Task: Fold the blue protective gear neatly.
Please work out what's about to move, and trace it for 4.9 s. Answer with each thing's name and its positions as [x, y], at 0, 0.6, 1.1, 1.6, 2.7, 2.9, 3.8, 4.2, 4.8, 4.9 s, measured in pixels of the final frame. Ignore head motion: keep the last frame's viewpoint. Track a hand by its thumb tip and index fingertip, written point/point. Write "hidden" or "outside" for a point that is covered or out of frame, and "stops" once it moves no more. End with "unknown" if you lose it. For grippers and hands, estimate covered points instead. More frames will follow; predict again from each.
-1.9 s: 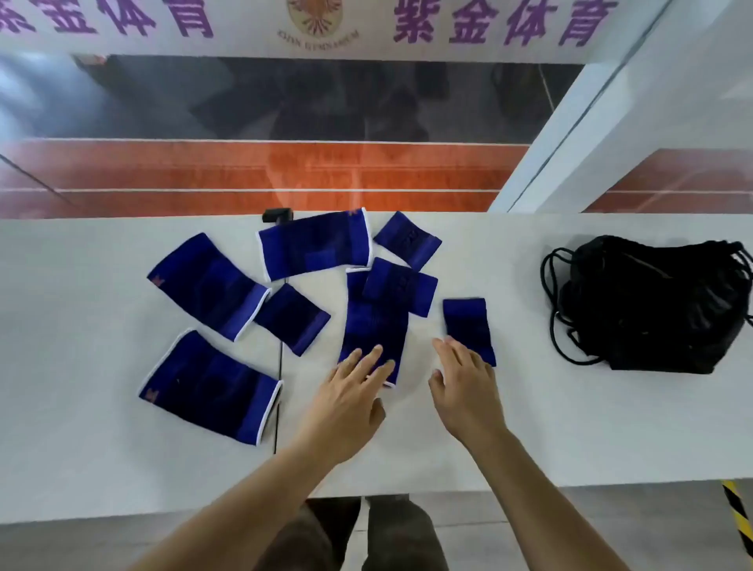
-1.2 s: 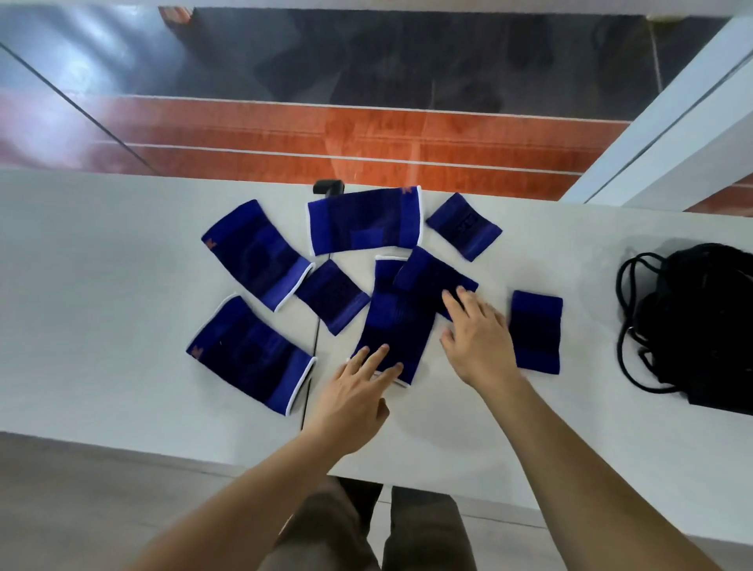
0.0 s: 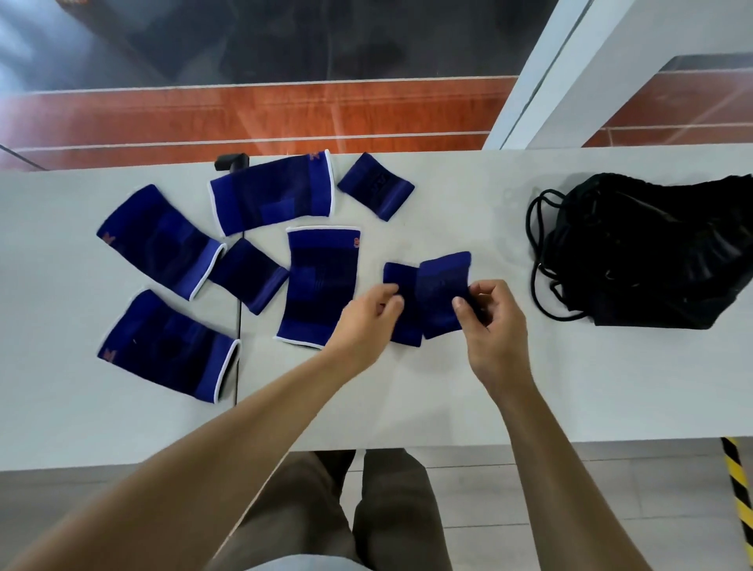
small blue wristband: [401, 303] [398, 310] [400, 304] [403, 305] [408, 300] [409, 299] [484, 254] [495, 256] stops
small blue wristband: [446, 294] [403, 305] [402, 303] [404, 303] [408, 297] [409, 296] [484, 251] [494, 253] stops
small blue wristband: [248, 276] [248, 276] [248, 276] [248, 276] [248, 276] [248, 276] [248, 276] [248, 265] [336, 264] [373, 287]
left hand: [396, 293]/[400, 288] [397, 269]/[398, 268] [398, 262]/[394, 260] [385, 357]/[392, 320] [395, 284]/[400, 272] [394, 281]/[397, 273] [391, 269]/[397, 247] [268, 300]/[262, 272] [328, 294]/[328, 286] [361, 315]/[361, 307]
right hand: [456, 301]/[463, 296] [425, 325]/[423, 328] [418, 318]/[425, 327] [418, 324]/[421, 330] [430, 295]/[434, 317] [429, 292]/[436, 315] [485, 300]/[493, 259] [431, 298]/[437, 261] [393, 306]/[390, 288] [422, 287]/[420, 272]

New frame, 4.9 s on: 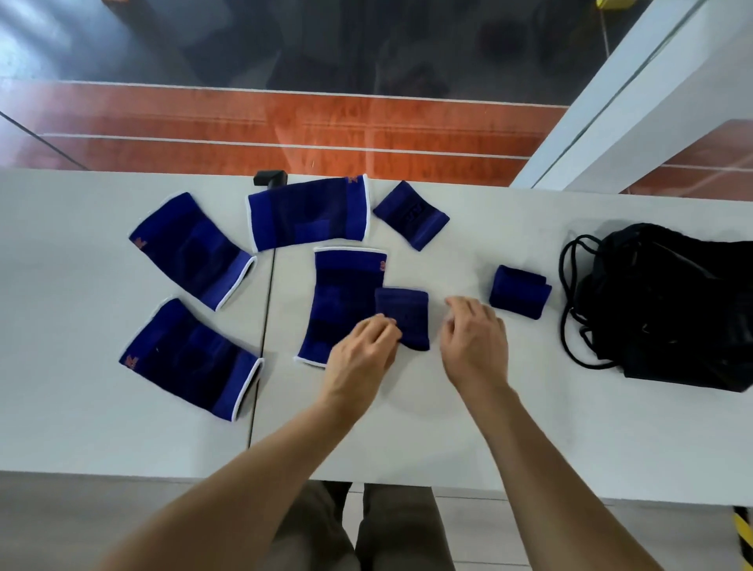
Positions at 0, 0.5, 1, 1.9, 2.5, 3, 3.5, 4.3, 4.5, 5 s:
small blue wristband: [402, 318] [410, 330] [409, 352] [413, 377] [415, 367] [412, 365] [418, 371] [423, 360] [428, 354] [465, 278]
small blue wristband: [411, 215] [424, 226] [472, 365] [428, 364] [416, 363] [412, 361] [418, 361] [423, 357] [428, 351] [465, 275]
left hand: [389, 346]/[390, 337] [392, 382]/[402, 352] [396, 415]/[406, 372] [403, 340]/[407, 332] [399, 333]/[399, 332] [399, 415]/[406, 378] [397, 393]/[406, 374] [409, 348]/[414, 332] [417, 342]/[422, 327] [403, 302]/[407, 276]
right hand: [453, 323]/[451, 306] [437, 275]/[430, 248] [469, 399]/[471, 387] [456, 378]/[459, 376] [437, 374]/[444, 380] [438, 386]/[446, 388] [453, 403]/[445, 376] [440, 364]/[457, 352] [440, 377]/[439, 355] [470, 325]/[469, 282]

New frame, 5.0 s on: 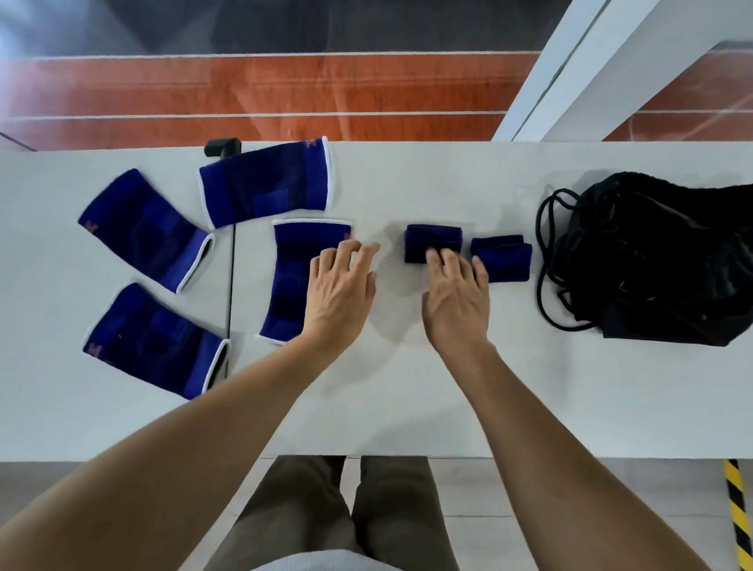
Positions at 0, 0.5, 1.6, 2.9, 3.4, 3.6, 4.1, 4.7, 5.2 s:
blue support sleeve with white trim: [301, 278] [322, 293] [321, 317] [353, 293] [353, 293] [353, 293] [353, 293] [354, 288] [356, 285]
blue support sleeve with white trim: [155, 341] [155, 341] [155, 341] [254, 400] [320, 333] [331, 311] [356, 296] [359, 291] [360, 284]
left hand: [365, 273]/[368, 246] [328, 366]/[331, 321] [256, 246]/[258, 227] [273, 375]/[269, 352] [256, 302]/[260, 302] [265, 271]/[271, 271] [306, 252]/[304, 251] [304, 253]/[303, 246] [306, 254]/[293, 235]
right hand: [439, 293]/[437, 248] [405, 305]/[404, 260] [371, 330]/[366, 331] [365, 382]/[363, 349] [341, 380]/[336, 373] [366, 365]/[364, 367] [394, 338]/[396, 338] [404, 323]/[406, 323] [401, 319]/[416, 316]

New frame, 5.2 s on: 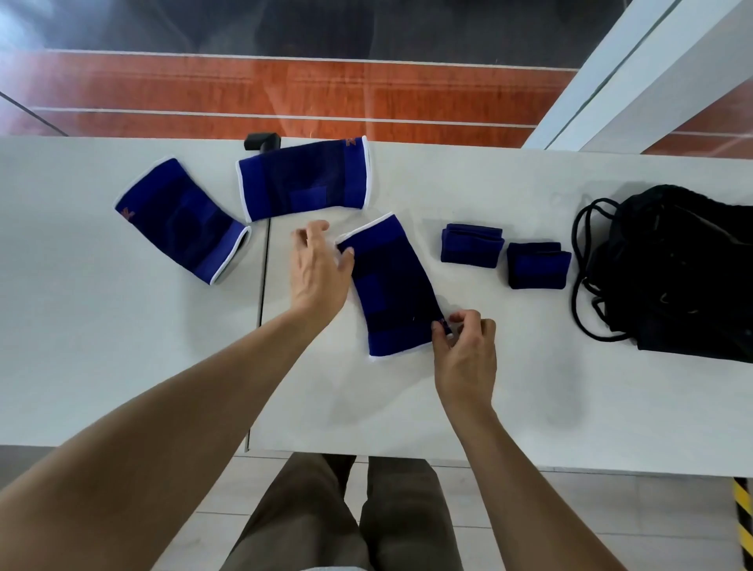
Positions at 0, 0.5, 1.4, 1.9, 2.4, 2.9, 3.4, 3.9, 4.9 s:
blue support sleeve with white trim: [393, 285] [378, 307] [345, 353] [351, 346] [359, 342] [388, 269] [392, 263] [399, 265] [398, 267]
blue support sleeve with white trim: [393, 285] [374, 305] [341, 351] [348, 343] [357, 339] [387, 264] [391, 258] [397, 260] [397, 262]
blue support sleeve with white trim: [304, 178] [304, 178] [304, 178] [304, 178] [304, 178] [304, 178] [303, 179] [293, 229] [293, 272]
left hand: [344, 251]/[332, 232] [361, 396]/[363, 339] [312, 345]/[312, 347] [320, 332]/[305, 341] [335, 357]/[337, 313] [365, 278]/[370, 238] [351, 224]/[345, 191] [298, 326]/[298, 290] [190, 322]/[202, 282]
right hand: [437, 321]/[452, 319] [422, 346]/[425, 335] [378, 340]/[381, 345] [381, 333]/[392, 340] [370, 372]/[369, 335] [407, 303]/[400, 257] [409, 297]/[404, 257] [401, 303]/[408, 262] [290, 375]/[290, 332]

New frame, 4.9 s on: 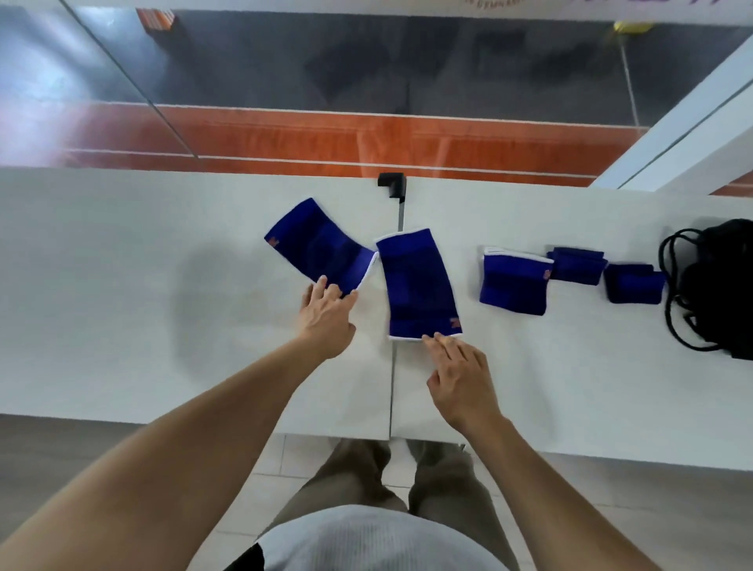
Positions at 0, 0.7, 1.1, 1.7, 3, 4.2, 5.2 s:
blue support sleeve with white trim: [419, 285] [417, 281] [417, 281] [417, 281] [415, 288] [409, 340] [456, 358]
blue support sleeve with white trim: [320, 246] [314, 362] [368, 378] [415, 281] [417, 288] [410, 335] [458, 354]
left hand: [345, 322]/[351, 290] [326, 326]/[315, 298] [364, 336]/[363, 337] [385, 233]/[399, 233] [405, 365]/[404, 325] [379, 323]/[378, 329] [430, 334]/[430, 334]
right hand: [433, 369]/[431, 333] [399, 385]/[401, 359] [378, 376]/[375, 371] [456, 324]/[458, 321] [448, 329]/[458, 330] [439, 331]/[445, 333] [493, 341]/[490, 339]

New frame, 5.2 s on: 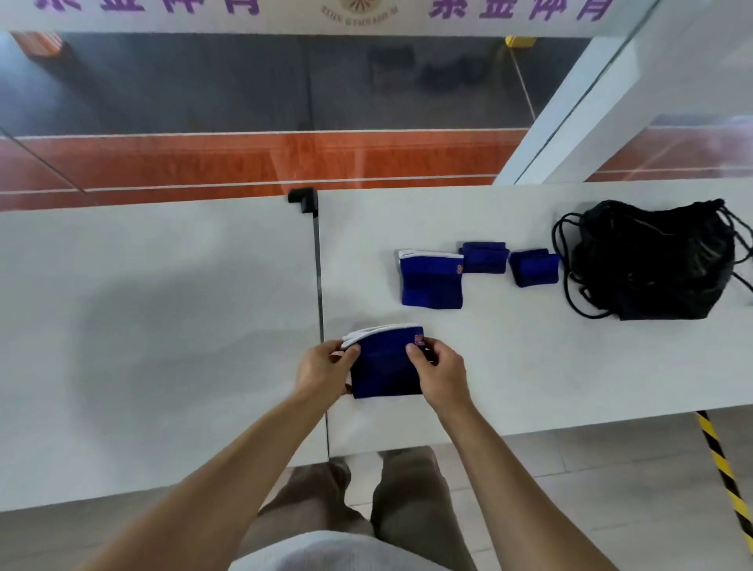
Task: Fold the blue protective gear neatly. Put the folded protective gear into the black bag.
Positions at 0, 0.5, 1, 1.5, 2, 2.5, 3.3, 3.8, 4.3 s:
small blue wristband: [534, 267] [534, 267] [534, 267] [534, 267] [534, 267] [534, 268] [530, 310] [575, 299] [661, 203]
small blue wristband: [534, 264] [534, 264] [534, 264] [534, 264] [534, 264] [534, 265] [530, 307] [575, 297] [661, 201]
small blue wristband: [484, 258] [484, 258] [484, 258] [484, 258] [484, 258] [490, 258] [499, 317] [514, 317] [619, 223]
small blue wristband: [484, 254] [484, 254] [484, 254] [484, 254] [484, 254] [490, 255] [499, 315] [514, 315] [619, 221]
blue support sleeve with white trim: [386, 363] [447, 293] [442, 281] [440, 277] stops
blue support sleeve with white trim: [386, 358] [445, 289] [440, 277] [438, 274] stops
left hand: [356, 343]/[357, 344] [419, 268]/[417, 272] [411, 254]/[402, 252] [436, 278]/[433, 248] [437, 282]/[434, 249] [496, 258]/[502, 220] [505, 320]/[510, 296] [535, 310]/[529, 294] [664, 212]/[645, 197]
right hand: [417, 340]/[415, 339] [474, 272]/[470, 279] [466, 259]/[471, 273] [462, 285]/[463, 272] [477, 302]/[469, 274] [551, 276]/[541, 255] [556, 320]/[550, 287] [603, 301]/[598, 278] [698, 207]/[694, 184]

